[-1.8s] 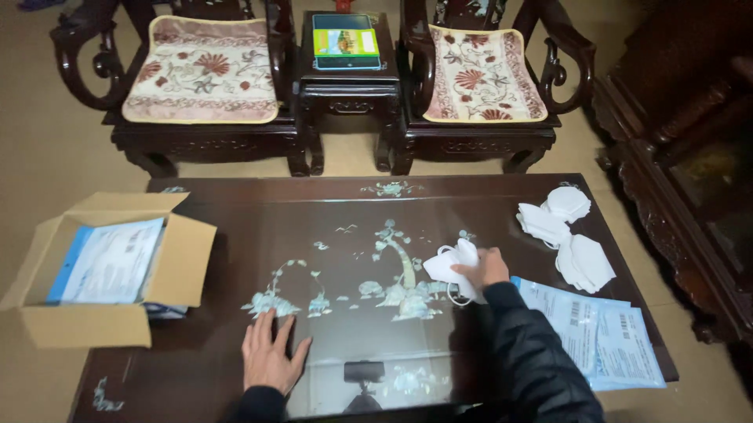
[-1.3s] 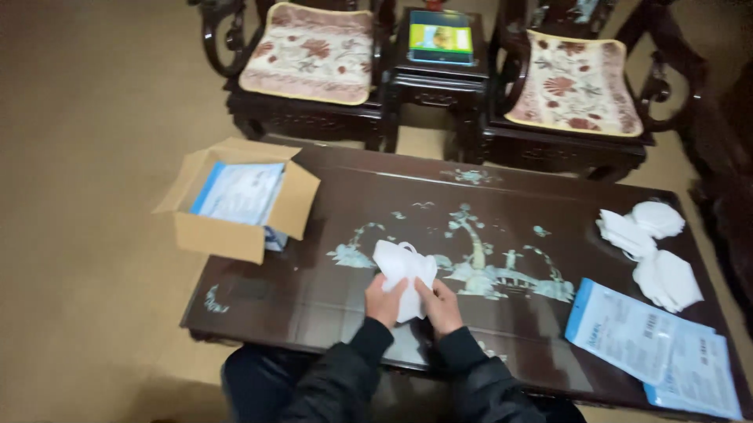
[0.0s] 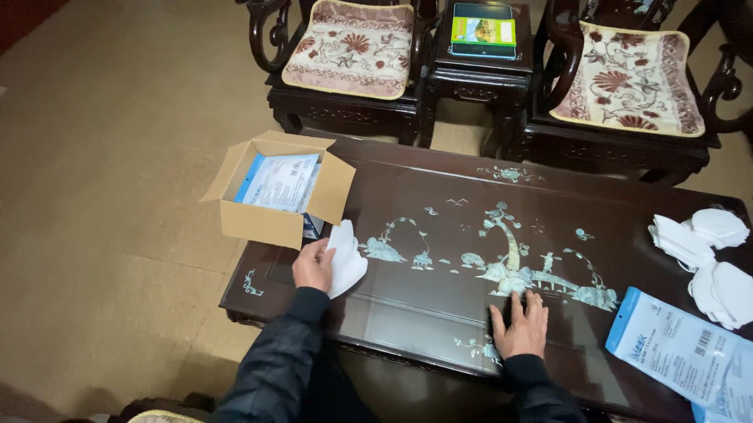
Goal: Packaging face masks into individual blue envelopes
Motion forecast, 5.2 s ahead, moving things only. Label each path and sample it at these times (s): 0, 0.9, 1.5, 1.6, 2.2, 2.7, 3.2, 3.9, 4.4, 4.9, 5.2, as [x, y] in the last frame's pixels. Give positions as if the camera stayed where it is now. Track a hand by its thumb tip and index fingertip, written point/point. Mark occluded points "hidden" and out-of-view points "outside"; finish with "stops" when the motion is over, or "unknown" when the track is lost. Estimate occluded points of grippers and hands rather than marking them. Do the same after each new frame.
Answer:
stack of white face masks: [344, 258] [347, 274] [339, 249] [339, 249] [337, 255] stops
blue mask envelope: [671, 347] [671, 347] [671, 347] [671, 347] [671, 347] [671, 347] [671, 347] [671, 347] [675, 346] [537, 294] [531, 294]
white folded face mask: hidden hidden hidden hidden [356, 261] [471, 275] [465, 280] [448, 294] [453, 297] stops
left hand: [331, 250]/[326, 240] [329, 258]/[306, 263] [357, 262]/[331, 244] [362, 265]/[323, 244] [342, 274]/[350, 269] [458, 284]/[451, 278] [457, 293]/[455, 290] [455, 283]/[445, 282] [457, 286]/[450, 286] stops
right hand: [492, 310]/[514, 292] [492, 310]/[514, 293] [492, 310]/[515, 292] [493, 308]/[515, 292] [497, 308]/[523, 291] [474, 285]/[473, 290] [469, 294]/[467, 297] [467, 293]/[477, 289] [604, 327]/[634, 327] [496, 309]/[510, 300] [493, 309]/[509, 296]

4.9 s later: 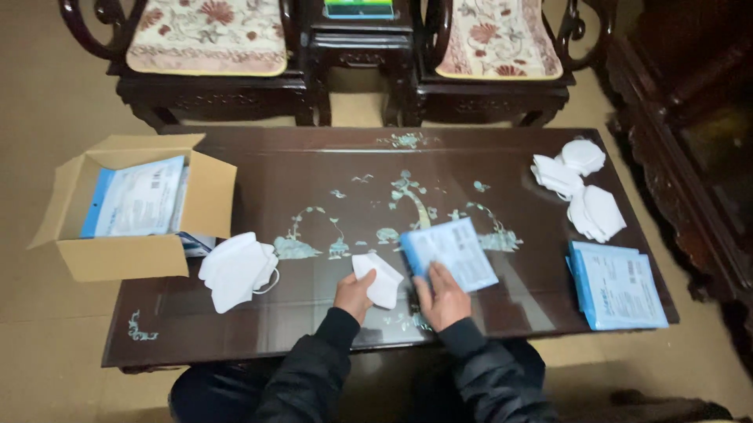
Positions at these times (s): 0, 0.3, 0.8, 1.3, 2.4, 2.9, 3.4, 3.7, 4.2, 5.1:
blue mask envelope: [449, 256] [444, 257] [434, 258] [408, 275] [408, 271] [404, 274] [507, 263] stops
white folded face mask: [378, 278] [376, 281] [396, 282] [386, 288] hidden hidden hidden hidden hidden hidden
left hand: [380, 267]/[375, 269] [376, 270]/[372, 269] [398, 271]/[394, 272] [377, 270]/[374, 276] [399, 275]/[391, 282] [353, 274]/[345, 265] [325, 272]/[326, 270] [237, 281]/[217, 270] [245, 287]/[227, 277] [365, 261]/[365, 263]
right hand: [416, 281]/[428, 268] [414, 280]/[426, 263] [417, 285]/[417, 276] [408, 274]/[417, 262] [404, 277]/[410, 251] [390, 282]/[405, 254] [494, 265]/[504, 250] [493, 262]/[503, 249] [492, 263]/[502, 248] [386, 267]/[387, 269]

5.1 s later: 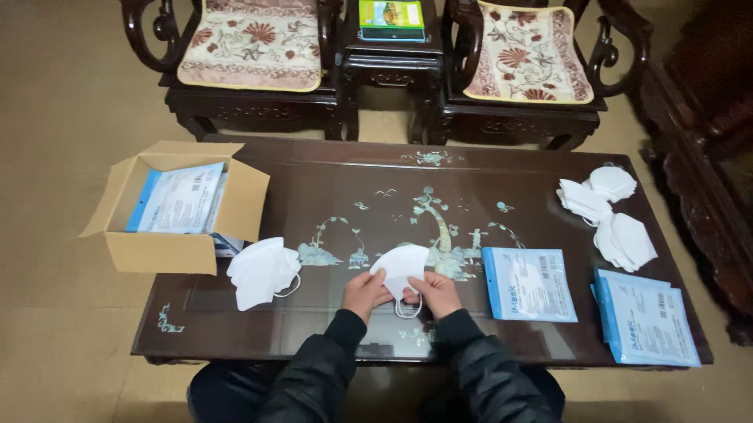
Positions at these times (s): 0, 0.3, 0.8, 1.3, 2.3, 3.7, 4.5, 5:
blue mask envelope: [529, 284] [529, 284] [529, 284] [529, 284] [475, 277] [433, 287] [432, 288] [481, 282]
white folded face mask: [400, 266] [399, 266] [399, 272] [395, 283] [420, 299] hidden hidden hidden
left hand: [386, 271]/[386, 274] [394, 277]/[389, 277] [393, 287]/[394, 281] [393, 275]/[389, 274] [420, 287]/[417, 288] [423, 289]/[409, 290] [416, 288]/[406, 294] [372, 284]/[372, 278]
right hand: [407, 279]/[408, 281] [408, 278]/[410, 281] [410, 282]/[412, 281] [405, 277]/[412, 273] [450, 298]/[453, 297] [426, 290]/[435, 266] [420, 293]/[427, 270] [470, 285]/[475, 266]

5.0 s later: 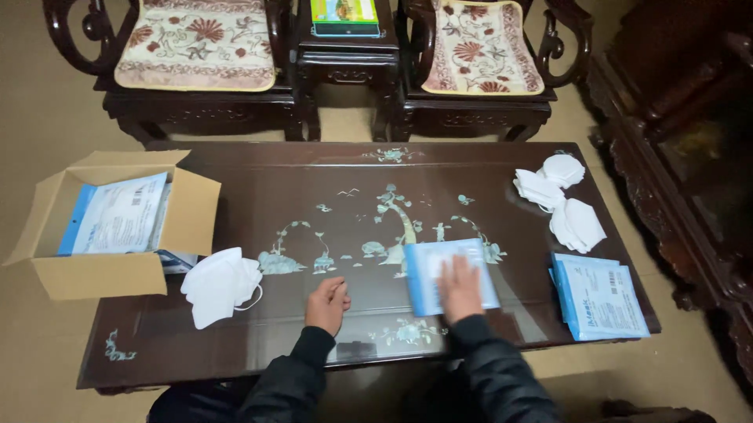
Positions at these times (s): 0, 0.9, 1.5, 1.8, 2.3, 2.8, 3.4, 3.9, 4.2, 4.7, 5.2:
blue mask envelope: [451, 276] [486, 276] [486, 276] [486, 276] [486, 276] [486, 276] [486, 276] [486, 276] [486, 275] [425, 271] [408, 276]
white folded face mask: hidden hidden [312, 298] [371, 275] [365, 272] [369, 265] [371, 297] [363, 282] [366, 283] [386, 298] [375, 291]
left hand: [343, 287]/[342, 281] [227, 308]/[198, 302] [293, 308]/[288, 304] [356, 281]/[353, 282] [363, 274]/[361, 276] [370, 282]/[366, 283] [363, 291]/[365, 279] [363, 273]/[357, 270] [364, 275]/[359, 270] [389, 291]/[384, 291] [370, 283]/[368, 285]
right hand: [440, 280]/[444, 261] [478, 277]/[481, 261] [476, 277]/[481, 261] [474, 279]/[494, 261] [372, 278]/[373, 283] [374, 284]/[375, 286] [380, 288]/[381, 279] [420, 267]/[427, 258] [452, 282]/[466, 271] [408, 289]/[412, 292] [400, 286]/[399, 291]

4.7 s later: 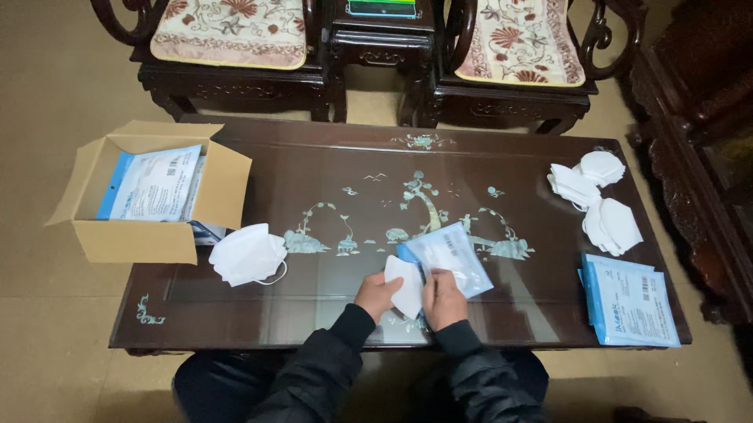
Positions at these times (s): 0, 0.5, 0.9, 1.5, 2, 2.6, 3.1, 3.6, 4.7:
blue mask envelope: [447, 261] [430, 264] [428, 268] [418, 278] [419, 276] [420, 276] [420, 279] [511, 278] [510, 278]
white folded face mask: [405, 284] [394, 277] [391, 277] [387, 279] hidden hidden hidden hidden hidden
left hand: [409, 278]/[403, 278] [389, 269]/[387, 271] [386, 274]/[385, 275] [378, 254]/[388, 264] [417, 273]/[403, 277] [404, 274]/[404, 277] [375, 275]/[371, 267] [346, 267]/[348, 262] [346, 273]/[339, 270]
right hand: [429, 278]/[431, 280] [421, 274]/[419, 278] [414, 278]/[415, 281] [422, 273]/[430, 258] [421, 279]/[430, 254] [415, 283]/[424, 256] [408, 284]/[421, 258] [504, 277]/[512, 260] [502, 279]/[510, 262]

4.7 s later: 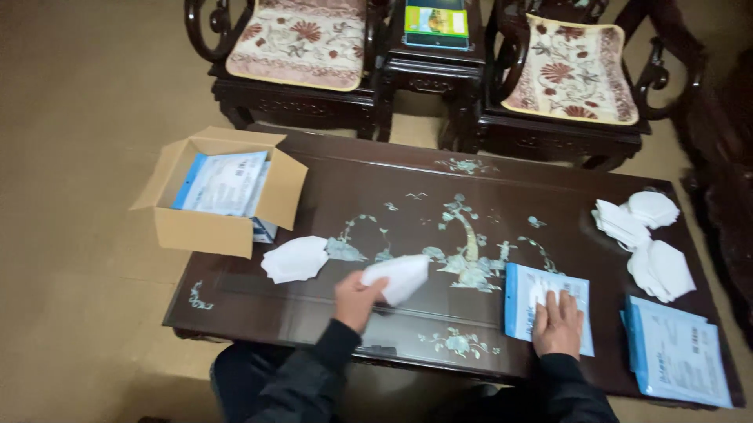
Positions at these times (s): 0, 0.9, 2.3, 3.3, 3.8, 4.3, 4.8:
blue mask envelope: [548, 309] [548, 309] [548, 309] [480, 290] [463, 297] stops
white folded face mask: [397, 277] [419, 271] [420, 282] [437, 300] [431, 295] hidden hidden
left hand: [386, 282]/[379, 278] [420, 284]/[415, 283] [420, 284]/[414, 282] [433, 297]/[431, 297] [427, 280]/[430, 284] [450, 298]/[441, 300] [445, 295]/[444, 292]
right hand: [540, 308]/[549, 292] [428, 283]/[428, 288] [499, 283]/[509, 278] [463, 298]/[466, 302] [465, 297]/[477, 276] [460, 301]/[471, 277] [458, 304]/[467, 278]

